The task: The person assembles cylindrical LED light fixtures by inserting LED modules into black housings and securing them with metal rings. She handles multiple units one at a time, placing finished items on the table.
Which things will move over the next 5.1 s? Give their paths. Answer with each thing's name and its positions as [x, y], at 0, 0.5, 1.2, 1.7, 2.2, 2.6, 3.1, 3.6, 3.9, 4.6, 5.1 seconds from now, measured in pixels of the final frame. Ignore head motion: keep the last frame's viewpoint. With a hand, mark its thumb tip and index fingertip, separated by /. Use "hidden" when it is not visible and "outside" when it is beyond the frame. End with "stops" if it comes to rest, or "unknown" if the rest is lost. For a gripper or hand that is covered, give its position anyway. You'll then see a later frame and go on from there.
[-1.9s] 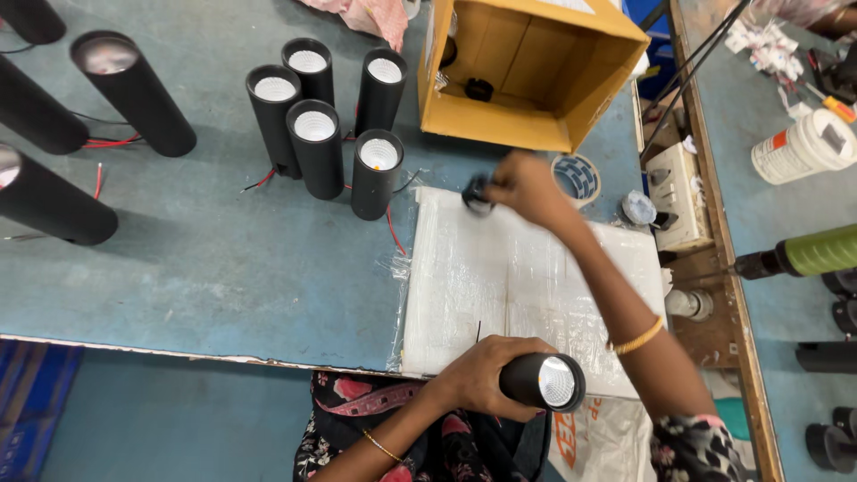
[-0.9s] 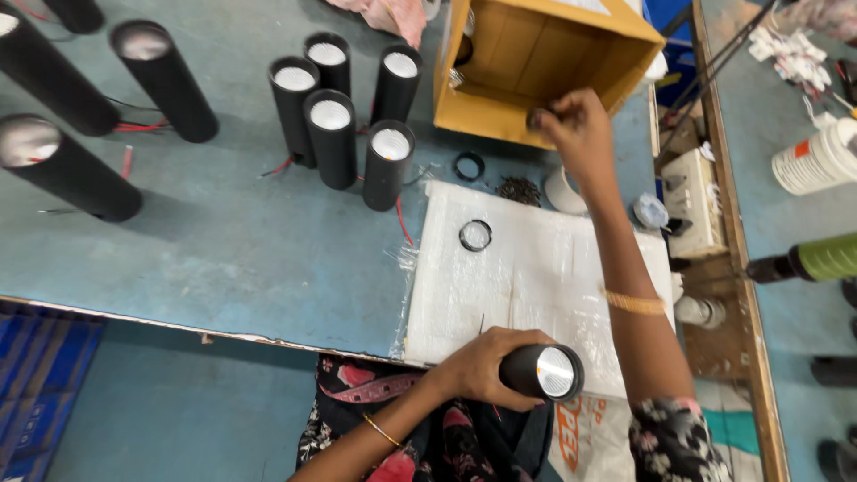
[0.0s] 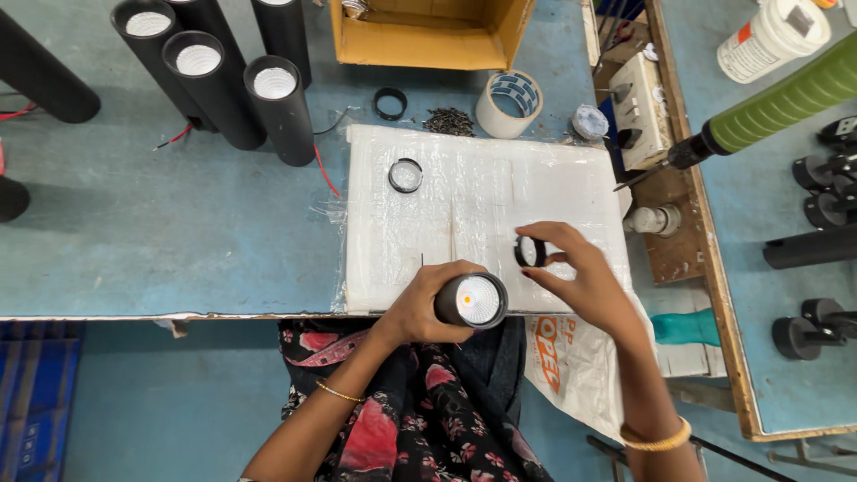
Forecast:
black ring with clear lens: [529, 252] [492, 315] [484, 316] [484, 316] [482, 310] [484, 310] [486, 305] [487, 303] [483, 301] [476, 298] [475, 293]
left hand: [468, 332]/[485, 280] [462, 345]/[485, 289] [470, 346]/[487, 299] [471, 347]/[488, 294] [474, 342]/[493, 294] [472, 345]/[490, 296] [478, 311]/[493, 271] [496, 308]/[514, 281] [488, 308]/[502, 281] [483, 305]/[501, 247] [472, 340]/[471, 286]
right hand: [525, 275]/[519, 231] [503, 357]/[480, 291] [504, 354]/[460, 305] [502, 358]/[465, 300] [503, 346]/[469, 296] [502, 345]/[469, 297] [499, 336]/[468, 280] [506, 322]/[501, 255] [499, 314]/[500, 255] [456, 336]/[469, 271] [454, 326]/[469, 268]

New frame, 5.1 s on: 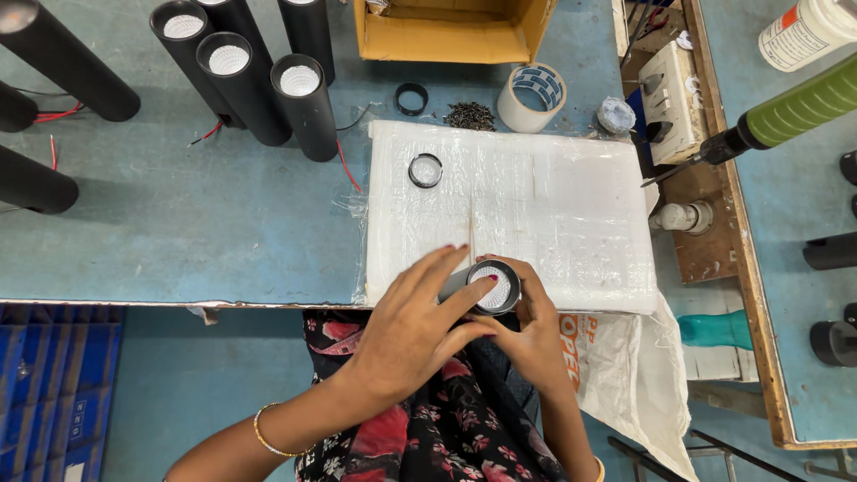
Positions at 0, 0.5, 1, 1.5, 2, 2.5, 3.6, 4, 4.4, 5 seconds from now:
black cylindrical light housing: [482, 287] [485, 286] [486, 287] [491, 286] [490, 280] [490, 290] [503, 288] [502, 296] stops
black ring with clear lens: [493, 288] [491, 289] [492, 287] [497, 286] [495, 279] [499, 288] [511, 287] [510, 296] stops
left hand: [489, 335]/[489, 281] [489, 330]/[486, 291] [490, 327]/[487, 287] [492, 324]/[502, 291] [488, 319]/[493, 286] [503, 330]/[506, 254] [516, 319]/[518, 261] [517, 325]/[514, 268] [518, 317]/[506, 266] [504, 296]/[517, 263]
right hand: [472, 321]/[488, 264] [521, 281]/[497, 261] [512, 273]/[498, 261] [512, 298]/[502, 261] [504, 290]/[501, 248] [503, 318]/[518, 256] [542, 311]/[514, 259] [544, 289]/[507, 267] [535, 284]/[503, 263] [544, 285]/[509, 255]

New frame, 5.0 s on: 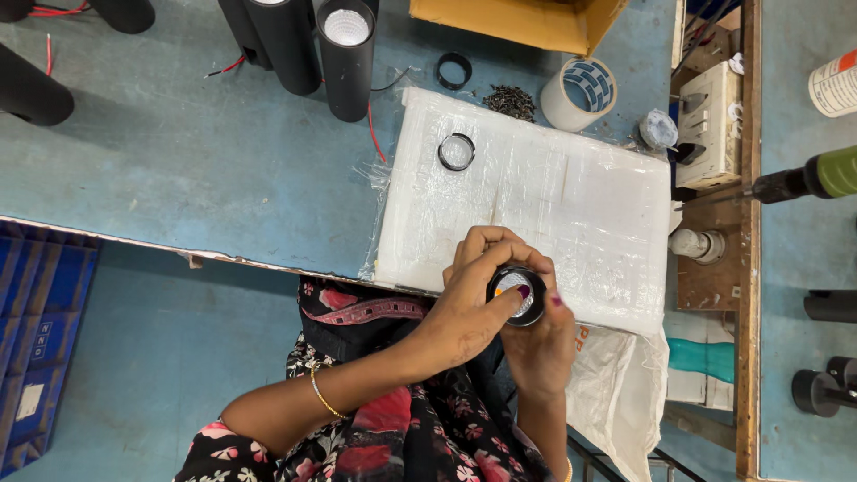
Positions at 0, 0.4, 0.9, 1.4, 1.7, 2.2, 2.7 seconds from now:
left hand: [517, 298]/[536, 266] [522, 296]/[543, 254] [528, 299]/[539, 264] [529, 301]/[532, 249] [526, 304]/[528, 248] [522, 331]/[519, 236] [520, 329]/[522, 240]
right hand: [558, 292]/[524, 255] [554, 285]/[524, 262] [556, 279]/[554, 263] [559, 284]/[548, 250] [547, 288]/[571, 261] [537, 295]/[545, 256] [525, 348]/[518, 274]

